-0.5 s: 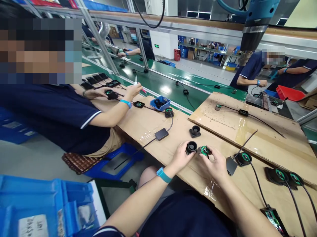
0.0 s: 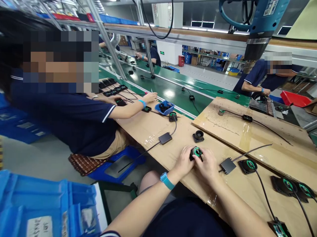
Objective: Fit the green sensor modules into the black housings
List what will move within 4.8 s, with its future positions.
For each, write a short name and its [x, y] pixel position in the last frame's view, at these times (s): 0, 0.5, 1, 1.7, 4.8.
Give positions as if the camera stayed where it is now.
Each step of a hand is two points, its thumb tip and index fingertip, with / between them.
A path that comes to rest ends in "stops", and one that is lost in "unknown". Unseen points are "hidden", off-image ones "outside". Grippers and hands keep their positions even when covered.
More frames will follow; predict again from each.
left hand: [194, 157]/[197, 148] [193, 157]/[197, 149] [190, 158]/[195, 149] [192, 159]/[194, 148] [194, 116]/[190, 113]

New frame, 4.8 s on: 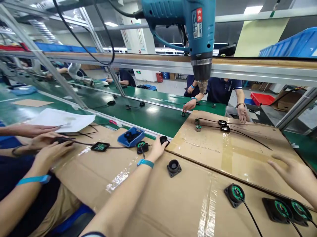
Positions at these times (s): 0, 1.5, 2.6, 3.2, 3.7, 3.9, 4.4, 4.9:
green sensor module with cable: [198, 128] [190, 205] [170, 196] [171, 195] [172, 194] [172, 192] [182, 188] [177, 193]
black housing: [163, 140] [171, 188] [169, 196] [170, 198] [172, 197] [173, 195] [179, 191] [176, 199]
left hand: [167, 140]/[163, 137] [173, 200]/[165, 180] [168, 206]/[171, 188] [171, 206]/[171, 188] [168, 207]/[172, 188] [172, 207]/[172, 185] [151, 222]/[154, 183] [184, 221]/[174, 184]

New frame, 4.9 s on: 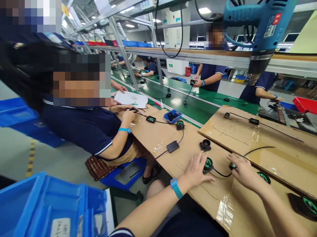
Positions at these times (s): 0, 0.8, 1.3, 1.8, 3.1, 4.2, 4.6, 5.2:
green sensor module with cable: [209, 163] [192, 132] [190, 127] stops
black housing: [207, 167] [193, 135] [189, 130] stops
green sensor module with cable: [227, 115] [227, 115] [227, 115] [226, 114] [216, 179] [204, 173] [215, 174] [209, 160]
black housing: [205, 145] [205, 145] [205, 145] [205, 145] [205, 145] [205, 145] [208, 156] [205, 163]
left hand: [215, 180]/[209, 154] [192, 135]/[196, 131] [200, 148]/[198, 140] [205, 157]/[200, 143] [217, 186]/[218, 169] [199, 164]/[201, 157] [212, 163]/[211, 154] [206, 166]/[208, 157]
right hand: [234, 170]/[225, 158] [197, 169]/[201, 161] [217, 130]/[216, 129] [223, 115]/[226, 115] [226, 179]/[223, 182] [201, 178]/[203, 169] [214, 177]/[216, 168] [207, 163]/[208, 156]

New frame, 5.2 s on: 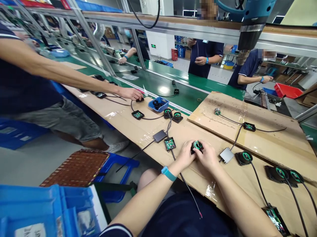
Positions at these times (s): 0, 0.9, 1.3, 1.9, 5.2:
green sensor module with cable: [197, 145] [196, 142] [204, 134] [199, 137] hidden
black housing: [194, 148] [197, 146] [203, 136] [199, 141] hidden
left hand: [195, 151]/[196, 142] [200, 157]/[192, 136] [202, 159]/[189, 134] [190, 149]/[187, 136] outside
right hand: [195, 148]/[196, 141] [196, 144]/[197, 139] [199, 140]/[201, 136] [198, 141]/[199, 137] unknown

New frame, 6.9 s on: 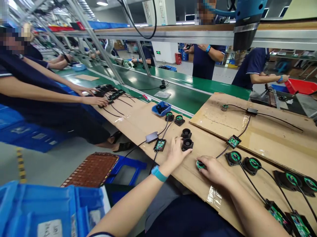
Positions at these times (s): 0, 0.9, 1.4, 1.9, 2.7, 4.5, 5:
green sensor module with cable: [201, 165] [195, 146] [191, 148] [191, 150] [196, 144] [194, 148] [194, 147]
black housing: [187, 144] [189, 149] [189, 151] [190, 152] [194, 147] [193, 151] [193, 149]
left hand: [190, 150]/[183, 138] [191, 152]/[190, 142] [190, 154]/[191, 142] [189, 156]/[193, 144] [197, 157]/[186, 138] [196, 154]/[193, 143] [193, 152]/[193, 145]
right hand: [202, 168]/[196, 160] [194, 149]/[195, 141] [190, 152]/[190, 144] [191, 154]/[190, 146] [194, 146]/[194, 143] [226, 158]/[223, 154] [228, 156]/[229, 146]

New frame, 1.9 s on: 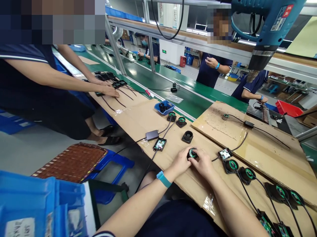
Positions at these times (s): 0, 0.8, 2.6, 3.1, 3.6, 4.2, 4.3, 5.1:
green sensor module with cable: [233, 165] [233, 165] [233, 165] [233, 165] [233, 165] [237, 171] [243, 175] [269, 183]
black housing: [230, 167] [230, 167] [230, 167] [230, 167] [230, 167] [233, 173] [239, 177] [266, 185]
green sensor module with cable: [192, 153] [198, 148] [195, 152] [194, 151] [213, 159] [233, 168] [236, 168] [259, 176]
black housing: [190, 155] [195, 151] [193, 155] [193, 153] [211, 161] [229, 169] [232, 169] [253, 176]
left hand: [188, 160]/[194, 148] [196, 161]/[188, 141] [196, 158]/[194, 147] [193, 157]/[194, 149] [211, 164]/[212, 153] [231, 171]/[231, 161] [232, 171]/[233, 162] [250, 186]/[258, 170]
right hand: [191, 158]/[191, 150] [196, 151]/[195, 148] [224, 166]/[220, 162] [227, 164]/[229, 154] [228, 212]/[235, 202] [246, 179]/[248, 171] [251, 182]/[253, 177] unknown

